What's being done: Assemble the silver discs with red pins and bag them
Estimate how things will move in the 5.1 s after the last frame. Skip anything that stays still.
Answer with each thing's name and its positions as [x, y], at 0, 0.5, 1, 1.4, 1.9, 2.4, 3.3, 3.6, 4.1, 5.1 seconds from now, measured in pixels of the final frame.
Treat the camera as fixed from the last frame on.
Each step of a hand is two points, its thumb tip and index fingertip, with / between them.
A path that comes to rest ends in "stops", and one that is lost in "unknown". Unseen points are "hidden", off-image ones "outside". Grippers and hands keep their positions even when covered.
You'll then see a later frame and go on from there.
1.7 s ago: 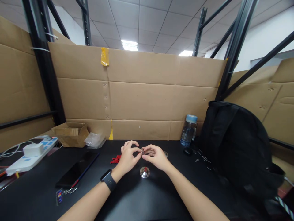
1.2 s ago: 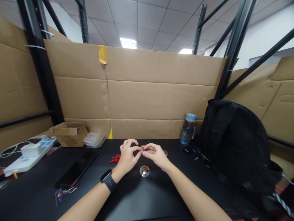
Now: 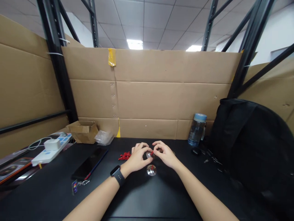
silver disc: [149, 155] [153, 155] [153, 155] [154, 155] [158, 159] [159, 160] [153, 150] [152, 146] [152, 149] [157, 145]
silver disc with red pin: [152, 170] [152, 170] [152, 170] [152, 170] [152, 170] [152, 171] [149, 151] [148, 147] [150, 149] hidden
red pin: [152, 153] [154, 153] [154, 153] [156, 154] [158, 156] [160, 157] [155, 149] [155, 146] hidden hidden
left hand: [152, 158]/[153, 153] [103, 138]/[101, 135] unknown
right hand: [153, 151]/[154, 153] [154, 150]/[156, 153] [155, 150]/[156, 152] [157, 151]/[157, 153] [160, 156]/[161, 157] [161, 160]/[158, 158] [156, 150]/[156, 152] [155, 147]/[155, 148] [153, 149]/[153, 144] [158, 145]/[158, 140]

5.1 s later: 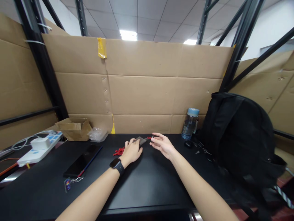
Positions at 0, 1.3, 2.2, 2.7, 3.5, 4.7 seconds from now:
silver disc: [152, 139] [154, 150] [151, 152] hidden hidden hidden
small clear plastic bag: [141, 141] [146, 147] [147, 148] [149, 152] [146, 145] [144, 149]
left hand: [141, 148]/[142, 141] [149, 166]/[154, 159] [145, 167]/[152, 163] [143, 165]/[151, 164] [140, 148]/[141, 149] [143, 152]/[144, 148]
right hand: [152, 139]/[153, 134] [156, 157]/[152, 150] [155, 157]/[153, 155] [149, 149]/[151, 143] [152, 147]/[152, 148] [150, 151]/[145, 149]

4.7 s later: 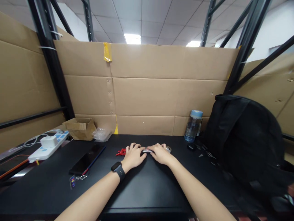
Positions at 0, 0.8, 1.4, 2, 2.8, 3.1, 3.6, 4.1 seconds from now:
small clear plastic bag: [146, 150] [138, 139] [126, 141] [125, 137] [119, 135] stops
left hand: [145, 153]/[146, 149] [135, 141]/[134, 142] [123, 141]/[125, 138] [127, 139]/[127, 139] [124, 137]/[122, 137] [128, 144]/[126, 147] [126, 145]/[126, 148] [133, 139]/[132, 141]
right hand: [152, 152]/[147, 150] [153, 148]/[152, 139] [153, 150]/[151, 143] [153, 150]/[151, 146] [158, 146]/[157, 144] [163, 151]/[161, 144] [166, 152]/[162, 146] [166, 152]/[164, 146]

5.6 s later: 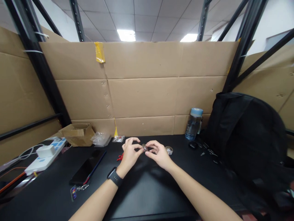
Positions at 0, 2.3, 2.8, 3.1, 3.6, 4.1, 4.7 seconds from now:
silver disc: [145, 148] hidden hidden [148, 158] [148, 156] [147, 159] [152, 159]
red pin: [142, 147] hidden hidden hidden [147, 157] [150, 159] [153, 158]

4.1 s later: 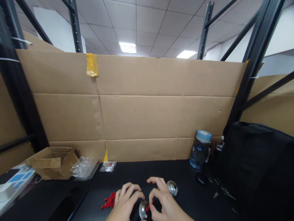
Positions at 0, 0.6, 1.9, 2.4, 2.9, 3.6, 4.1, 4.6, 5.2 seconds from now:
silver disc: [143, 210] [150, 208] [152, 212] stops
silver disc: hidden hidden [171, 187] [171, 187] [170, 186] [168, 186] [162, 185] [159, 189] [145, 194]
red pin: hidden hidden hidden hidden hidden hidden [133, 189] [137, 198] [138, 194]
left hand: [146, 220]/[143, 200] [120, 219]/[122, 211] [113, 196]/[115, 196] [113, 199]/[117, 196] [119, 192]/[117, 195] [119, 189]/[123, 197] [131, 193]/[133, 197] [138, 203]/[136, 205] [140, 196]/[140, 196]
right hand: [156, 210]/[151, 206] [159, 198]/[155, 195] [176, 194]/[170, 188] [176, 193]/[170, 186] [174, 193]/[168, 186] [172, 195]/[166, 188] [166, 196]/[159, 180] [164, 201]/[156, 180] [149, 205]/[146, 187]

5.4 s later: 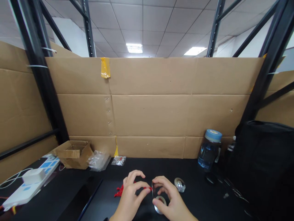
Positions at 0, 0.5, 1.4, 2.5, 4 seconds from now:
silver disc: [153, 190] [151, 193] [151, 197] [153, 203] [148, 213]
red pin: [148, 188] [147, 192] [148, 194] hidden [149, 206]
left hand: [149, 189]/[149, 190] [148, 193]/[149, 194] [147, 193]/[150, 194] [153, 200]/[153, 188] [149, 206]/[152, 203]
right hand: [155, 202]/[153, 183] [153, 206]/[152, 186] [151, 212]/[153, 194] [158, 204]/[155, 204] [165, 205]/[161, 208]

